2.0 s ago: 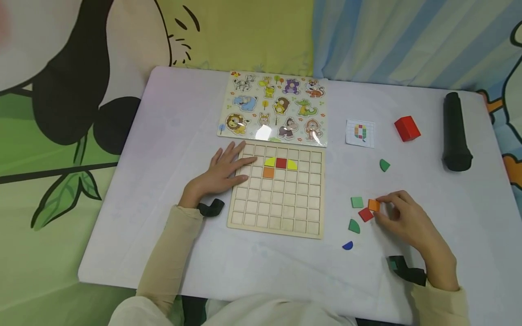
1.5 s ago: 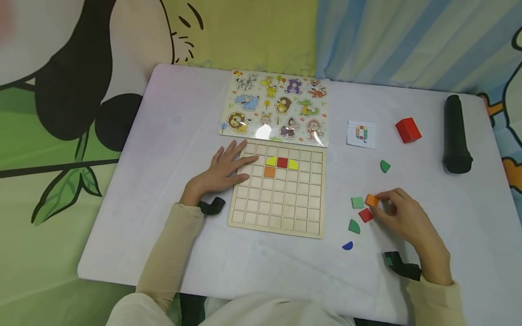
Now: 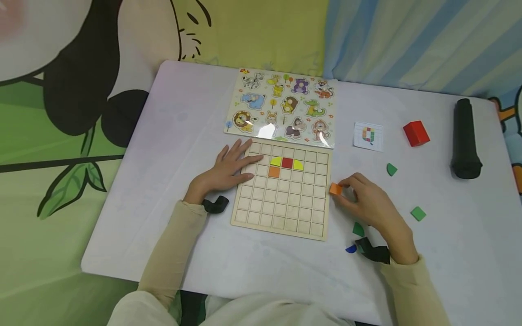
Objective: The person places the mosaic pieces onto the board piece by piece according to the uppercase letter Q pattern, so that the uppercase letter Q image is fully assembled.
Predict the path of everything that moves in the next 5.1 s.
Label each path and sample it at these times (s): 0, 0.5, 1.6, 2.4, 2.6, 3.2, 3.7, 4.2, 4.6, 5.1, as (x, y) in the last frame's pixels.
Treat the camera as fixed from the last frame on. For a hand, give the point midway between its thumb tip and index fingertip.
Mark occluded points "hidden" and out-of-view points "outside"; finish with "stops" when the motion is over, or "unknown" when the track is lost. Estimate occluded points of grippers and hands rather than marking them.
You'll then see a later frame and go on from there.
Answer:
orange square tile: (335, 189) (314, 188) (274, 184) stops
right hand: (337, 195) (315, 191) (274, 186) (272, 186) (273, 186) (274, 185) (274, 185) (289, 181) (323, 175) (380, 169)

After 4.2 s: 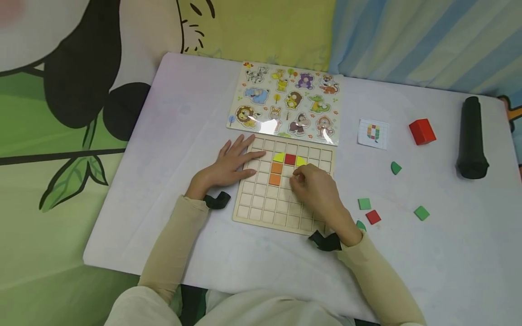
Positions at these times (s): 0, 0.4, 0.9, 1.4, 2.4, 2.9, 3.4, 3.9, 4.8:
green quarter-circle tile: (396, 168) (396, 168) (396, 168) (396, 167) (366, 170) (343, 176) (318, 180) (291, 188) (273, 191)
right hand: (292, 179) (327, 173) (384, 168) (398, 171) (367, 174) (344, 180) (318, 186) (291, 193) (272, 195)

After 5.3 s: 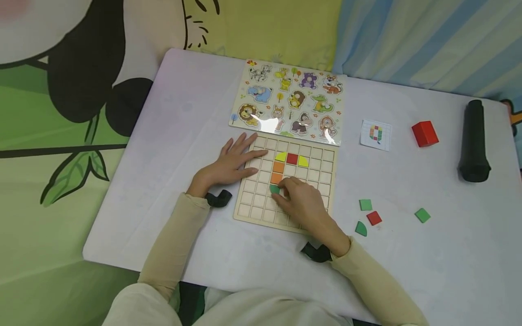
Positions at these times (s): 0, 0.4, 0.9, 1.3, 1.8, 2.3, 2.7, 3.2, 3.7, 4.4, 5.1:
green square tile: (365, 205) (365, 205) (365, 205) (365, 205) (365, 205) (368, 204) (366, 203) (355, 198) (338, 188) (309, 175) (302, 171)
right hand: (274, 193) (273, 193) (280, 191) (311, 187) (354, 193) (367, 208) (366, 209) (356, 203) (338, 191) (308, 177) (300, 175)

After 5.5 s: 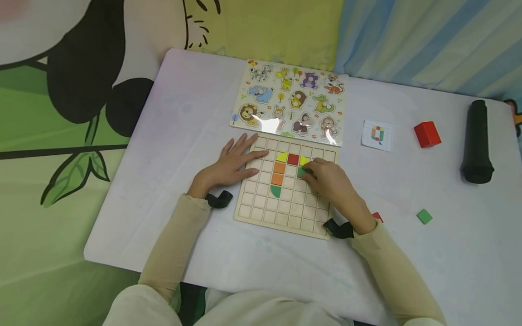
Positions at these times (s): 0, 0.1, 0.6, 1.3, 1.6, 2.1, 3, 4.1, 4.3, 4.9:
green square tile: (424, 216) (424, 216) (424, 216) (424, 216) (424, 216) (425, 216) (427, 215) (406, 204) (399, 201) (375, 193)
right hand: (301, 175) (301, 174) (301, 175) (326, 179) (347, 183) (394, 197) (428, 221) (405, 209) (398, 207) (375, 199)

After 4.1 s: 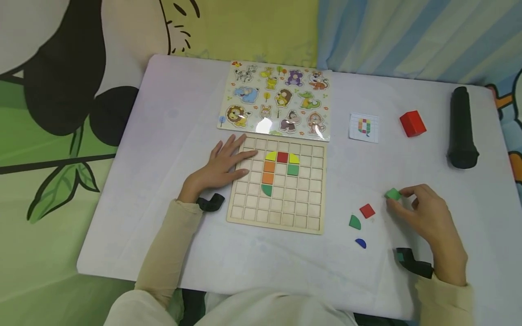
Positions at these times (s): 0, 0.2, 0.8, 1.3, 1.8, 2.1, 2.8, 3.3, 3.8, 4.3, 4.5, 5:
green square tile: (393, 195) (386, 192) (362, 185) (335, 184) (311, 183) (297, 182) (291, 181) stops
right hand: (393, 199) (386, 198) (363, 192) (337, 188) (312, 187) (298, 186) (291, 185) (291, 185) (291, 185) (294, 185) (304, 183) (335, 187)

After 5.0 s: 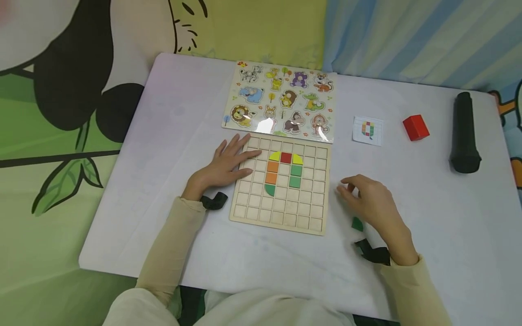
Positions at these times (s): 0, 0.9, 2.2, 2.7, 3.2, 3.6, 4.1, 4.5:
green quarter-circle tile: (357, 225) (357, 223) (352, 220) (352, 218) (351, 215) (337, 202) (310, 196) (295, 195)
right hand: (339, 188) (358, 227) (352, 225) (351, 224) (351, 220) (338, 208) (310, 200) (294, 199)

